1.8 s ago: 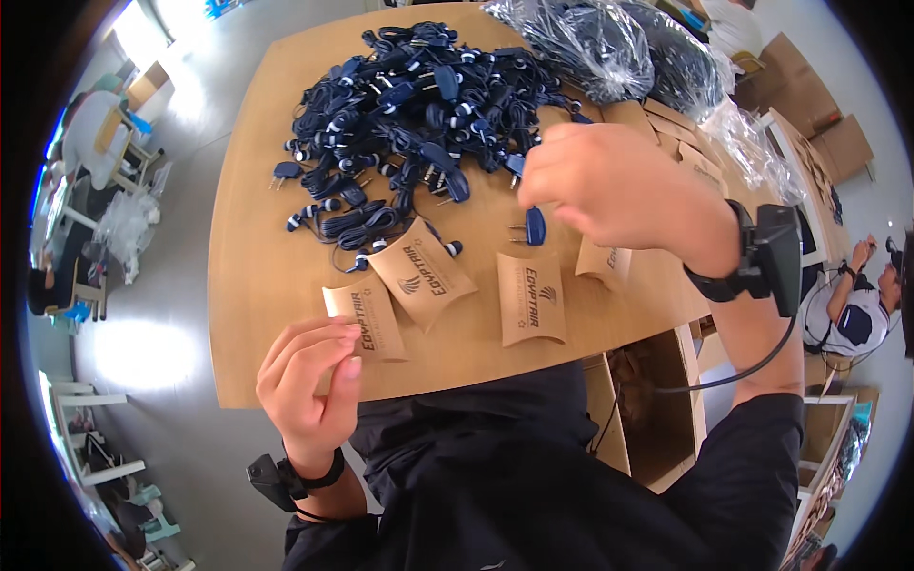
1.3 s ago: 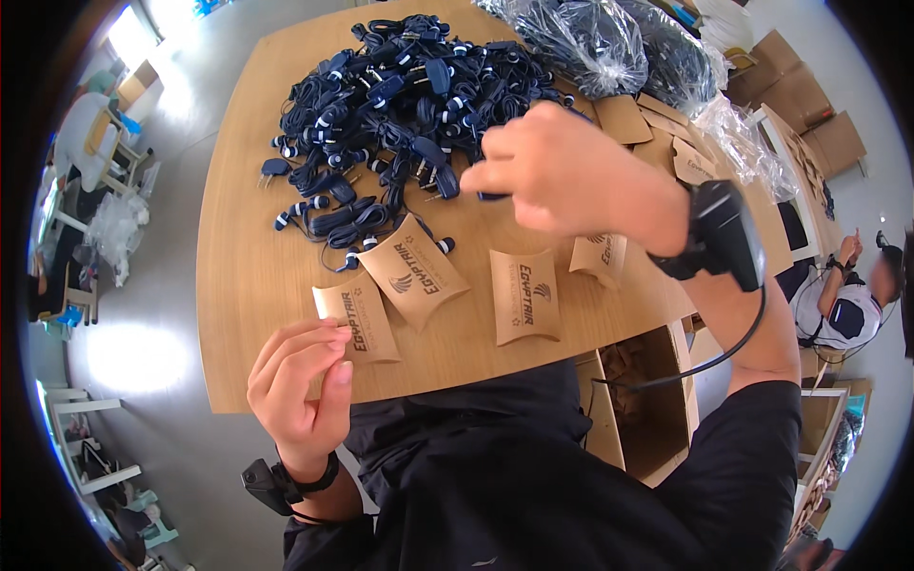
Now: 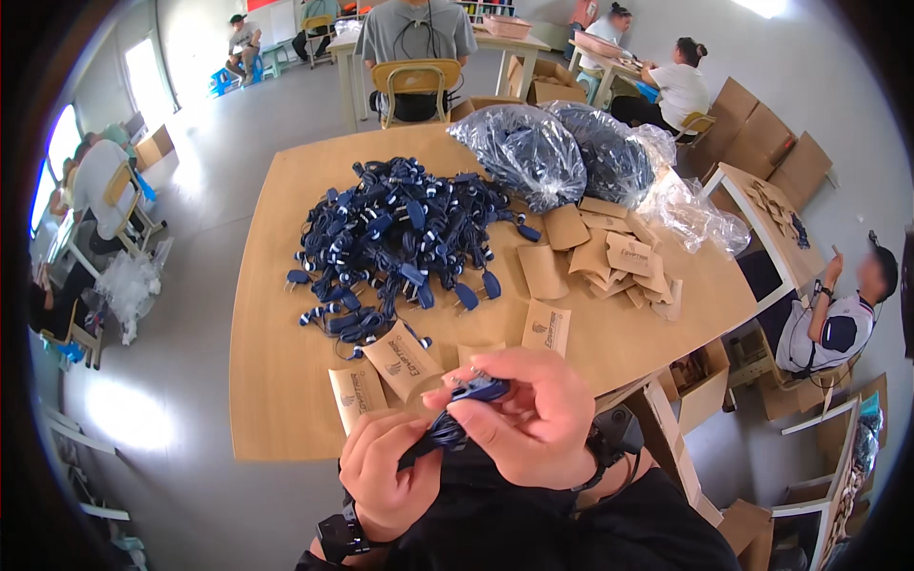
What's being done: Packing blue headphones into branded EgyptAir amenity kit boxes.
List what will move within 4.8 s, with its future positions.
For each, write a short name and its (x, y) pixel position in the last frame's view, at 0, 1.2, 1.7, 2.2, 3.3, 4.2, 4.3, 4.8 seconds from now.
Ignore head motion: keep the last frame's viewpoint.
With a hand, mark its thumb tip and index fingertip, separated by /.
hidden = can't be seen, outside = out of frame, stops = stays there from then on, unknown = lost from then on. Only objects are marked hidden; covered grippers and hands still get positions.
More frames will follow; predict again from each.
coiled navy headphones with two-prong plug: (454, 417) (560, 463) (563, 484) (558, 473) (476, 462) (460, 451) (466, 436) (406, 391)
brown EgyptAir pillow box: (543, 271) (543, 271) hidden hidden hidden (423, 403) (409, 414) (415, 432)
left hand: (435, 440)/(420, 422) (515, 343)/(517, 328) (517, 292)/(557, 270) (540, 233)/(550, 229) (474, 250)/(494, 217) (445, 418)/(451, 378) (427, 422)/(435, 389) (419, 439)/(421, 409)
right hand: (456, 414)/(470, 365) (569, 474)/(563, 455) (566, 496)/(560, 478) (563, 488)/(557, 467) (497, 481)/(486, 461) (496, 474)/(496, 435) (522, 462)/(517, 411) (485, 449)/(480, 343)

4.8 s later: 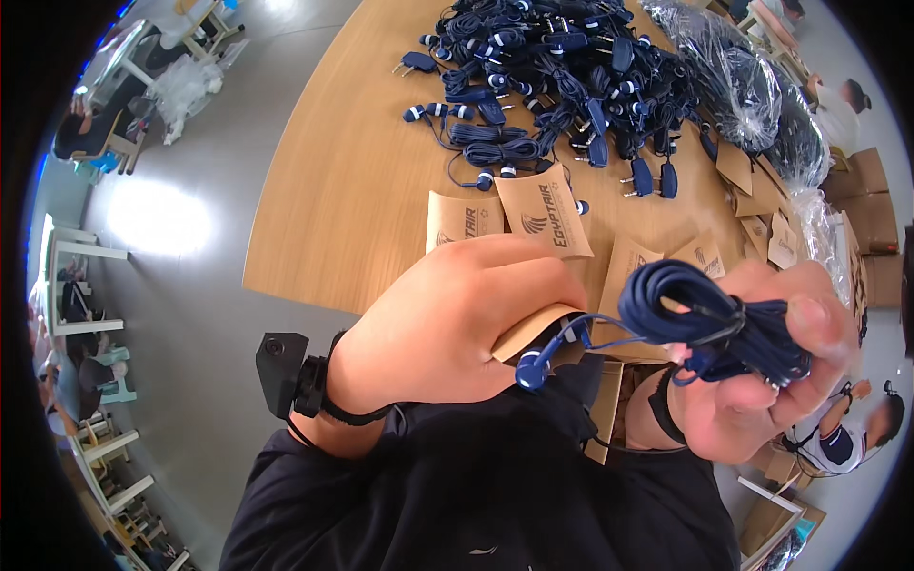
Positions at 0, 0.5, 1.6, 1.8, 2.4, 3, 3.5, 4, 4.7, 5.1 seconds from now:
coiled navy headphones with two-prong plug: (714, 327) (643, 335) (593, 346) (593, 345) (588, 341) (592, 333) (595, 326) hidden hidden hidden
brown EgyptAir pillow box: (540, 334) (521, 290) (598, 327) (599, 328) (591, 327) (594, 328) (593, 326) (594, 333) (594, 324) (596, 304)
left hand: (541, 346)/(570, 308) (530, 314)/(546, 270) (578, 354)/(601, 313) (586, 353)/(611, 305) (579, 350)/(616, 301) (591, 357)/(628, 292) (600, 354)/(601, 295) (586, 338)/(622, 301) (594, 329)/(620, 304) (585, 305)/(604, 277)
right hand: (733, 449)/(820, 306) (659, 373)/(715, 324) (593, 365)/(616, 330) (593, 371)/(615, 331) (577, 366)/(604, 315) (571, 343)/(607, 331) (618, 371)/(618, 337) (586, 351)/(597, 321) (616, 326)/(646, 299) (614, 313)/(631, 287)

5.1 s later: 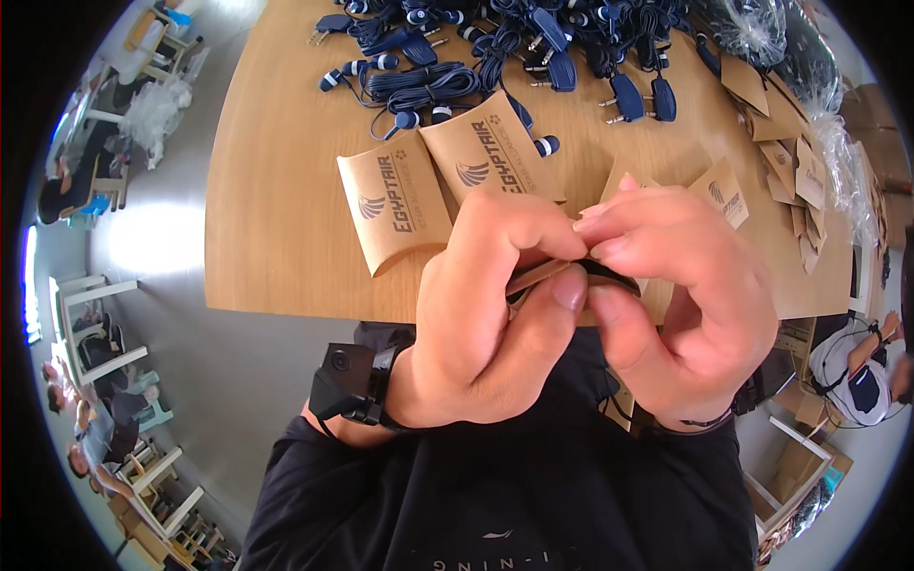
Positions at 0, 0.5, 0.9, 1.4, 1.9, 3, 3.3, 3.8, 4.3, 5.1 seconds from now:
brown EgyptAir pillow box: (571, 276) (568, 282) (561, 286) (572, 277) (580, 268) (587, 264) (606, 259) (607, 241) (591, 276) (585, 295)
left hand: (556, 280)/(575, 241) (529, 289)/(561, 258) (522, 282)/(562, 266) (559, 293)/(554, 237) (554, 287)/(554, 235) (547, 271)/(557, 262) (584, 276)/(585, 265) (586, 292)/(586, 263) (562, 289)/(573, 235) (553, 300)/(559, 303)
right hand: (599, 287)/(615, 252) (599, 298)/(608, 272) (601, 303)/(610, 291) (597, 291)/(617, 266) (639, 258)/(639, 206) (604, 289)/(624, 254) (626, 271)/(634, 249) (624, 269)/(643, 225) (592, 277)/(616, 249) (605, 305)/(617, 306)

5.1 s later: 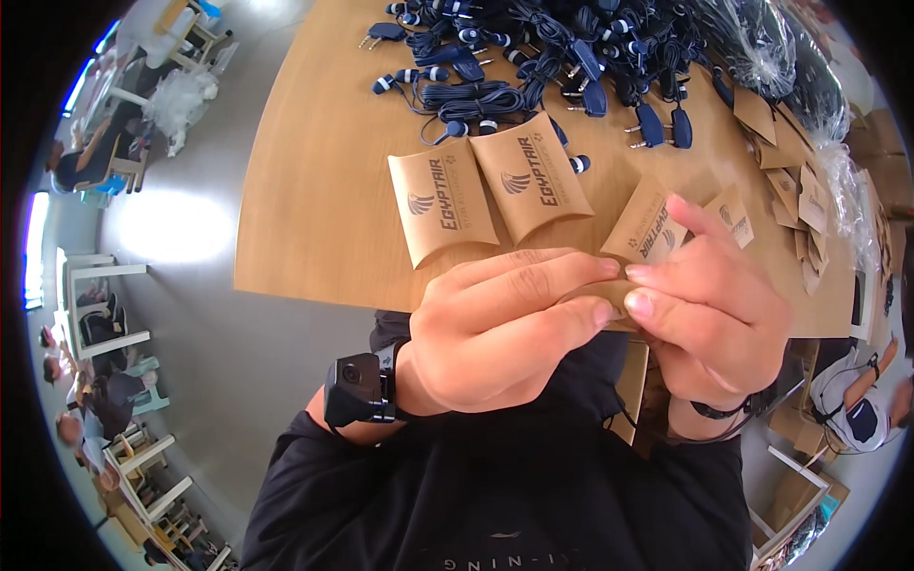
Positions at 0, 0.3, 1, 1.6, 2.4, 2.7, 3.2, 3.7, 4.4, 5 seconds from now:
brown EgyptAir pillow box: (611, 297) (646, 362) (700, 354) (633, 231) (595, 241) stops
left hand: (581, 302)/(591, 300) (600, 379)/(602, 338) (580, 277)/(581, 234) (580, 362)/(554, 346) (450, 253)/(452, 230) (416, 245)/(432, 216) (386, 237)/(404, 205) (383, 239)/(403, 208) (349, 228)/(372, 193) (374, 234)/(398, 192)
right hand: (628, 308)/(641, 305) (620, 445)/(655, 350) (627, 428)/(771, 233) (592, 301)/(579, 228) (592, 408)/(598, 397) (583, 418)/(585, 413) (569, 415)/(573, 414) (548, 427)/(543, 425) (515, 413)/(508, 408) (557, 439)/(551, 443)

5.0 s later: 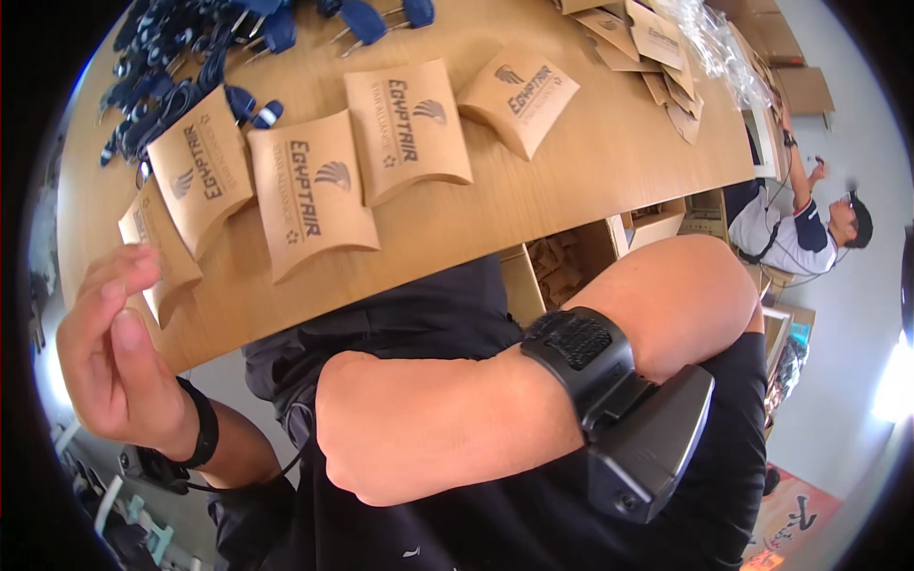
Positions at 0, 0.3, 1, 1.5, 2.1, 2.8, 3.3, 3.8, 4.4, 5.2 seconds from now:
coiled navy headphones with two-prong plug: hidden hidden hidden (221, 36) (204, 36) (179, 15) hidden hidden hidden (51, 325)
left hand: (118, 315)/(110, 268) (124, 326)/(114, 274) (165, 273)/(144, 265) (180, 280)/(155, 277) (191, 290)/(169, 287) (185, 288)/(165, 285) (188, 289)/(168, 287) (180, 290)/(167, 285) unknown
right hand: (429, 418)/(425, 424) (444, 424)/(440, 425) (367, 419)/(310, 402) (320, 15)/(286, 13) (251, 38)/(242, 43) (215, 0)/outside unknown

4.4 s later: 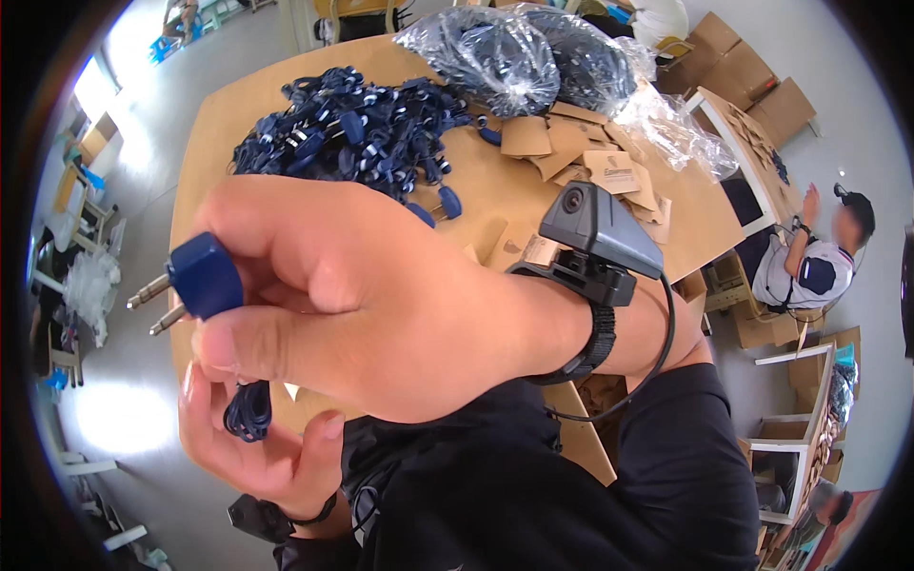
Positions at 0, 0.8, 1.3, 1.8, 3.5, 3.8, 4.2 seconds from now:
coiled navy headphones with two-prong plug: (240, 378) (324, 365) (550, 362) (523, 443) (446, 418) (406, 391) (382, 437)
brown EgyptAir pillow box: (526, 137) (526, 137) (526, 137) (529, 140) (379, 351) (341, 364) (352, 376)
left hand: (330, 416)/(184, 360) (353, 396)/(249, 342) (498, 380)/(480, 340) (555, 120)/(547, 107) (370, 376)/(322, 324) (339, 382)/(310, 358) (360, 387)/(336, 356)
right hand: (214, 340)/(250, 323) (411, 401)/(359, 324) (541, 383)/(528, 344) (521, 458)/(503, 435) (492, 427)/(475, 361) (428, 407)/(410, 358) (401, 446)/(365, 418)

